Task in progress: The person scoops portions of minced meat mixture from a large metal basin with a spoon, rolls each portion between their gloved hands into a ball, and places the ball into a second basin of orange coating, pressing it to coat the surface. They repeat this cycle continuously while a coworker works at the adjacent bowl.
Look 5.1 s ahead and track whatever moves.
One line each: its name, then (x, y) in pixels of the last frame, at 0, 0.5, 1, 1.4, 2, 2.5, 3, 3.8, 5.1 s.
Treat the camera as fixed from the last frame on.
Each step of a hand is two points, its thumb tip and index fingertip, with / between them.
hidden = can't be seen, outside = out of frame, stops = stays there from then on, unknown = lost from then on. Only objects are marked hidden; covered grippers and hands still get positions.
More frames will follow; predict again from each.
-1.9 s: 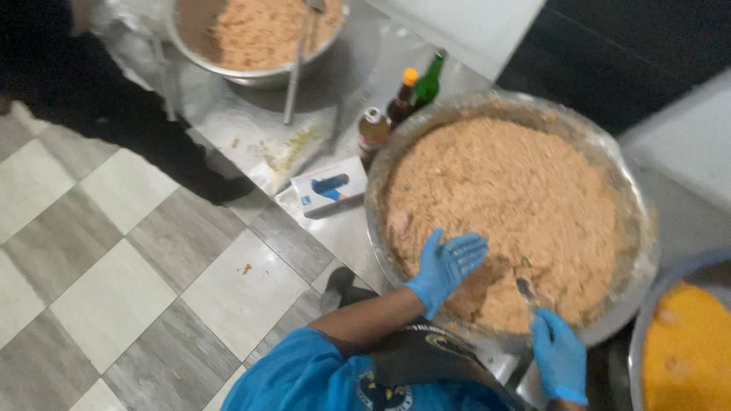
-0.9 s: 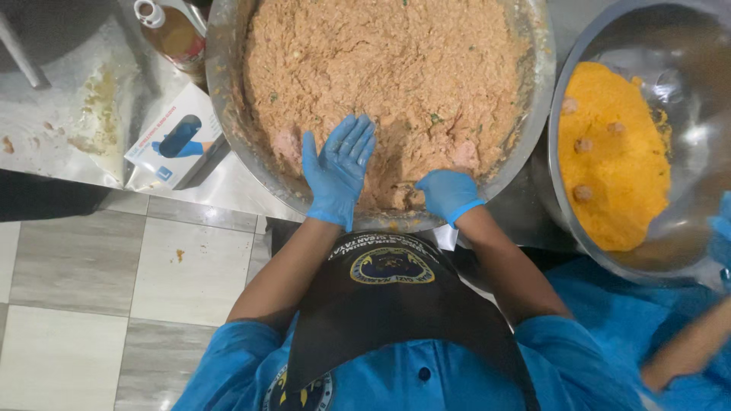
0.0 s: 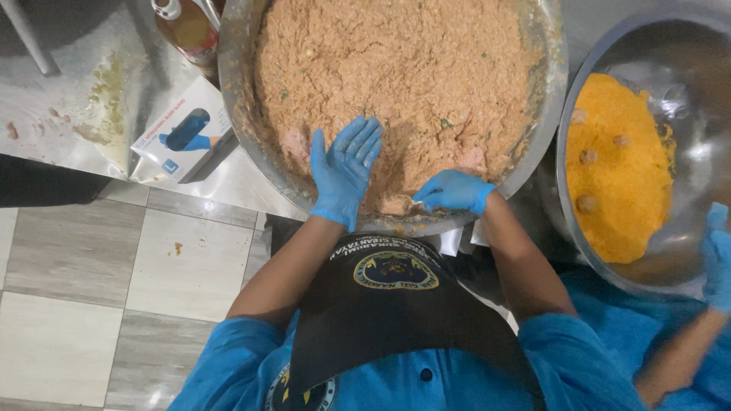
small metal spoon: (412, 202) (397, 166) (401, 170) (406, 162) (424, 156) (399, 169) (395, 165) (401, 161) (416, 161)
minced meat ball: (395, 204) (383, 166) (383, 164) (388, 153) (380, 162) (386, 154) (384, 158) (382, 165) (382, 174)
left hand: (316, 130)/(362, 120) (350, 133)/(388, 129) (352, 132)/(392, 129) (353, 132)/(395, 131) (353, 132)/(385, 127) (356, 127)/(380, 108) (387, 142)/(385, 108) (352, 129)/(394, 122) (354, 129)/(407, 124)
right hand: (425, 202)/(417, 198) (422, 184)/(409, 168) (431, 188)/(415, 170) (433, 184)/(422, 167) (442, 181)/(438, 172) (408, 192)/(401, 177) (409, 183)/(400, 170) (424, 191)/(415, 169) (430, 190)/(425, 175)

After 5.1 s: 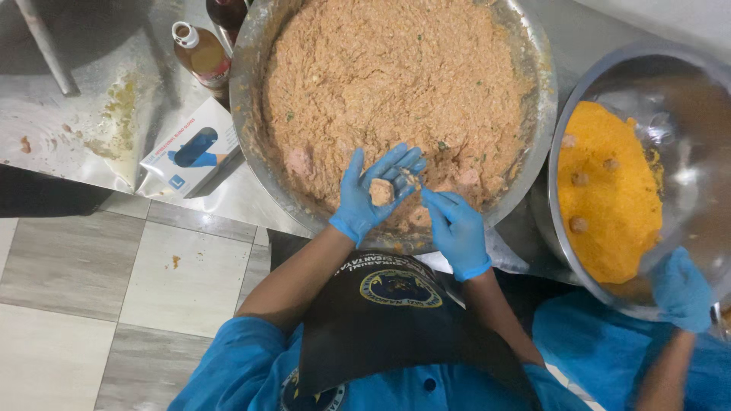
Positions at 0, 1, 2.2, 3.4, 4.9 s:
small metal spoon: (415, 180) (410, 193) (405, 192) (397, 191) (414, 179)

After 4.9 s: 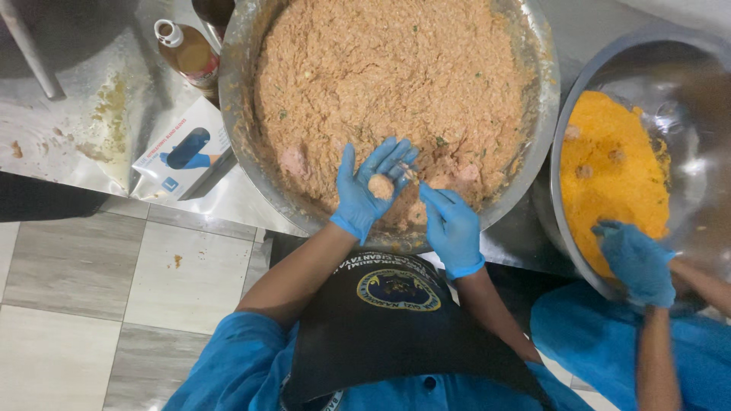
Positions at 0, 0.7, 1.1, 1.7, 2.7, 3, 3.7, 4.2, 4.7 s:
small metal spoon: (412, 176) (392, 189) (407, 188) (398, 189) (381, 200) (426, 199) (585, 219) (478, 174) hidden
minced meat ball: (380, 186) (382, 189) (379, 182) (385, 174) (374, 186) (425, 184) (574, 220) stops
left hand: (345, 145)/(394, 138) (351, 150)/(398, 143) (342, 147)/(391, 135) (347, 148)/(381, 132) (342, 146)/(383, 136) (342, 149)/(382, 144) (326, 150)/(367, 143) (310, 153)/(350, 141) (289, 162)/(327, 140)
right hand: (425, 206)/(419, 190) (415, 211)/(408, 197) (418, 212)/(415, 195) (407, 207)/(401, 193) (396, 214)/(388, 204) (434, 223)/(427, 210) (588, 227)/(588, 218) (495, 203)/(497, 188) (411, 178)/(396, 169)

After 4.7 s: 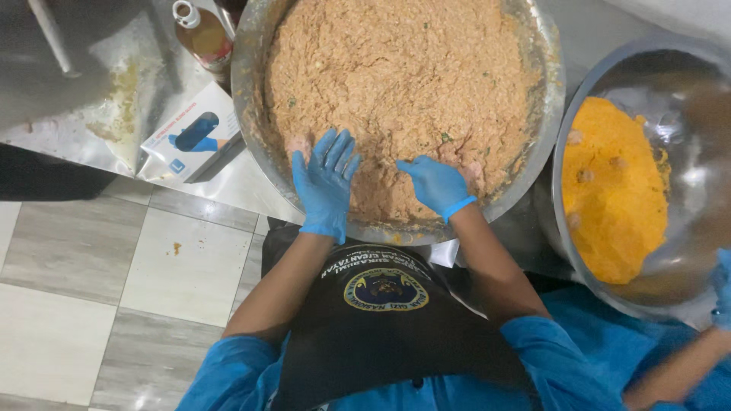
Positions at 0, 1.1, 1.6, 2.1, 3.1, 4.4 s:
small metal spoon: hidden (411, 197) (419, 180) (406, 196) (402, 194) (418, 166)
minced meat ball: hidden hidden hidden hidden (386, 190) (377, 174)
left hand: (295, 151)/(333, 132) (303, 150)/(343, 133) (302, 152)/(341, 134) (303, 153)/(342, 134) (313, 146)/(352, 133) (351, 140)/(392, 135)
right hand: (414, 175)/(399, 165) (442, 205)/(419, 197) (444, 197)/(432, 186) (423, 209)/(412, 202) (420, 203)/(409, 195) (437, 197)/(433, 178)

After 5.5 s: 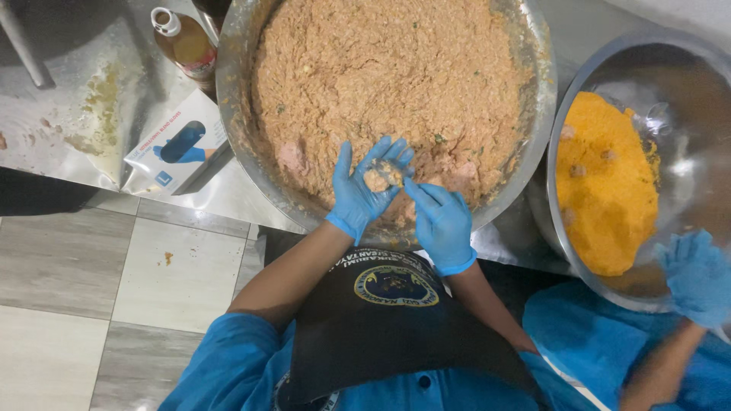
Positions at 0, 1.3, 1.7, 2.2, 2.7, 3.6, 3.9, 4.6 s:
small metal spoon: (396, 177) (415, 171) (384, 198) (392, 183) (389, 189) (392, 193) (415, 172) (376, 210)
minced meat ball: (378, 178) (382, 178) (374, 183) (379, 178) (376, 179) (381, 188) (381, 182) (366, 197)
left hand: (343, 143)/(389, 137) (348, 145)/(394, 142) (340, 146)/(383, 138) (341, 144)/(387, 137) (343, 145)/(384, 138) (348, 145)/(394, 142) (347, 146)/(389, 142) (329, 147)/(371, 141)
right hand: (418, 205)/(407, 183) (427, 196)/(421, 178) (397, 208)/(392, 196) (418, 209)/(406, 191) (400, 208)/(396, 194) (425, 215)/(405, 196) (430, 202)/(424, 185) (396, 220)/(386, 210)

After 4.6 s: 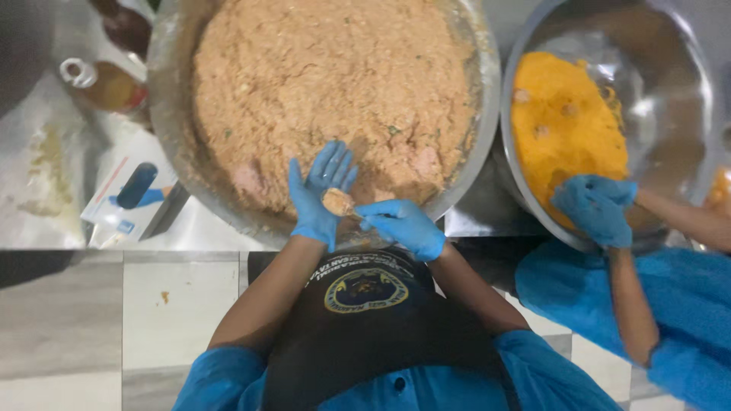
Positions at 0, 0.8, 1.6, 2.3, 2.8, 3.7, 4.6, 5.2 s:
small metal spoon: (352, 211) (542, 169) (412, 165) (360, 181) (376, 193) (384, 194) (357, 188) (358, 181)
minced meat ball: (337, 202) (538, 161) (529, 158) stops
minced meat ball: hidden hidden hidden hidden hidden (371, 199) (344, 188) (348, 180)
left hand: (292, 159)/(333, 144) (282, 164)/(321, 152) (268, 168)/(308, 149) (253, 183)/(291, 156) (254, 181)/(292, 154) (269, 173)/(304, 152) (302, 163)/(343, 150) (300, 161)/(343, 149)
right hand: (374, 218)/(362, 209) (534, 172)/(538, 161) (436, 183)/(431, 172) (378, 190)/(359, 180) (406, 192)/(380, 191) (397, 197)/(384, 192) (388, 210)/(366, 194) (389, 206)/(376, 191)

